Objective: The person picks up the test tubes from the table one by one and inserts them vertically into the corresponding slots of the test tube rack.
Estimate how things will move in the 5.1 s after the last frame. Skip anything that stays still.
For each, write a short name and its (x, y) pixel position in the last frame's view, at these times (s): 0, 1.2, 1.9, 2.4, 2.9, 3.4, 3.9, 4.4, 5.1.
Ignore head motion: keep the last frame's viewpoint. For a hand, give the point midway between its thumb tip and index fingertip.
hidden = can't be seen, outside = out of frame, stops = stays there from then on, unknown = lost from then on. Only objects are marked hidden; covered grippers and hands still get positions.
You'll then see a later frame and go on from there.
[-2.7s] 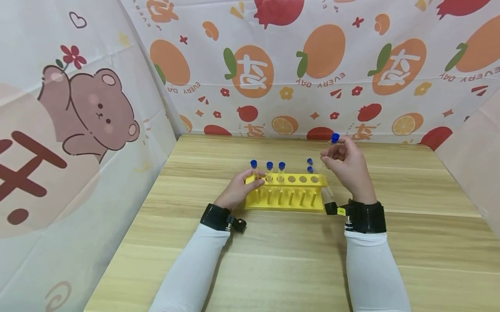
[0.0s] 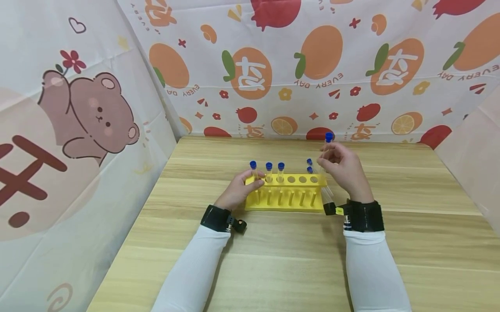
clear test tube with blue cap: (324, 154) (319, 156) (312, 158) (310, 157) (310, 158) (307, 160) stops
right hand: (307, 155) (300, 154) (293, 155) (292, 154) (291, 154) (288, 156) stops

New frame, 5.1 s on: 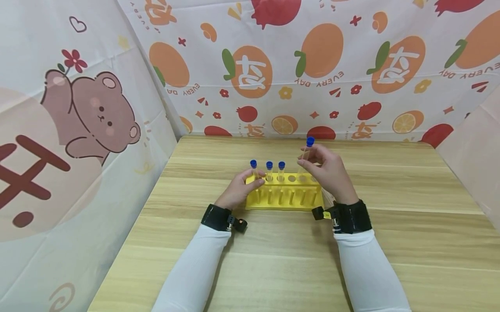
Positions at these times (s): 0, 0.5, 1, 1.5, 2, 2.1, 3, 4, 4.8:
clear test tube with blue cap: (305, 159) (303, 160) (299, 167) (296, 175) (296, 176) (296, 176) (294, 178) stops
right hand: (287, 156) (287, 157) (281, 163) (279, 168) (281, 165) (281, 165) (278, 169) stops

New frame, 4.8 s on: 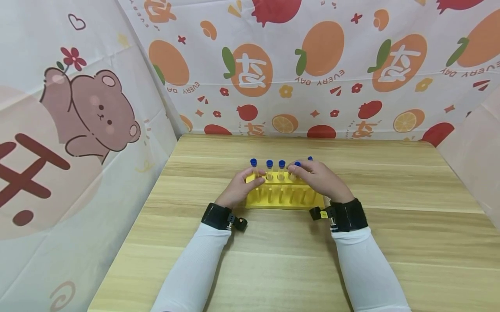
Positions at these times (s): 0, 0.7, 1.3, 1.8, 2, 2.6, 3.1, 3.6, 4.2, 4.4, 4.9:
right hand: (276, 170) (277, 164) (278, 165) (275, 170) (276, 171) (281, 169) (283, 163) (287, 161) stops

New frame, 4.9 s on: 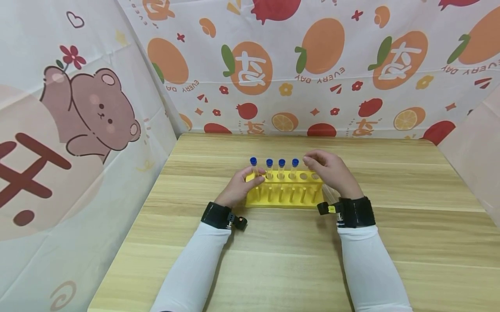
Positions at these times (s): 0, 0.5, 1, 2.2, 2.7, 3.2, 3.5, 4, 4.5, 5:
right hand: (291, 158) (295, 158) (298, 158) (307, 163) (312, 169) (309, 185) (309, 187) (311, 186) (314, 186) (318, 184)

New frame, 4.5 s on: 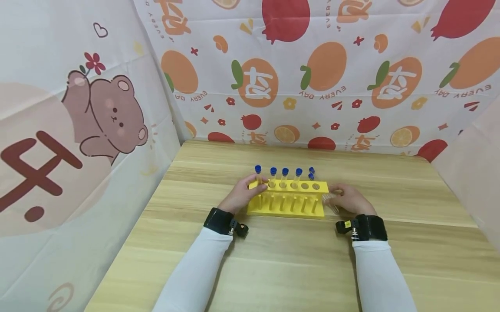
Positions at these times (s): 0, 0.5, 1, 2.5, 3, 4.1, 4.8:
clear test tube with blue cap: (322, 181) (326, 184) (326, 183) (363, 182) stops
right hand: (314, 195) (319, 194) (321, 195) (329, 188) stops

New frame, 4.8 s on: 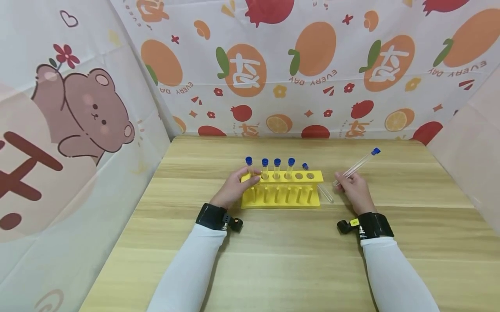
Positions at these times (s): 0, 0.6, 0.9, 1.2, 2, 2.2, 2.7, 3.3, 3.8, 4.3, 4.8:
clear test tube with blue cap: (356, 167) (356, 168) (355, 168) (357, 167) (369, 164) (366, 159) (356, 159) (351, 159) (348, 163) (340, 160) (334, 160)
right hand: (325, 176) (324, 176) (324, 176) (324, 175) (336, 158) (332, 153) (321, 159) (318, 161) (314, 160) (311, 159) (300, 168)

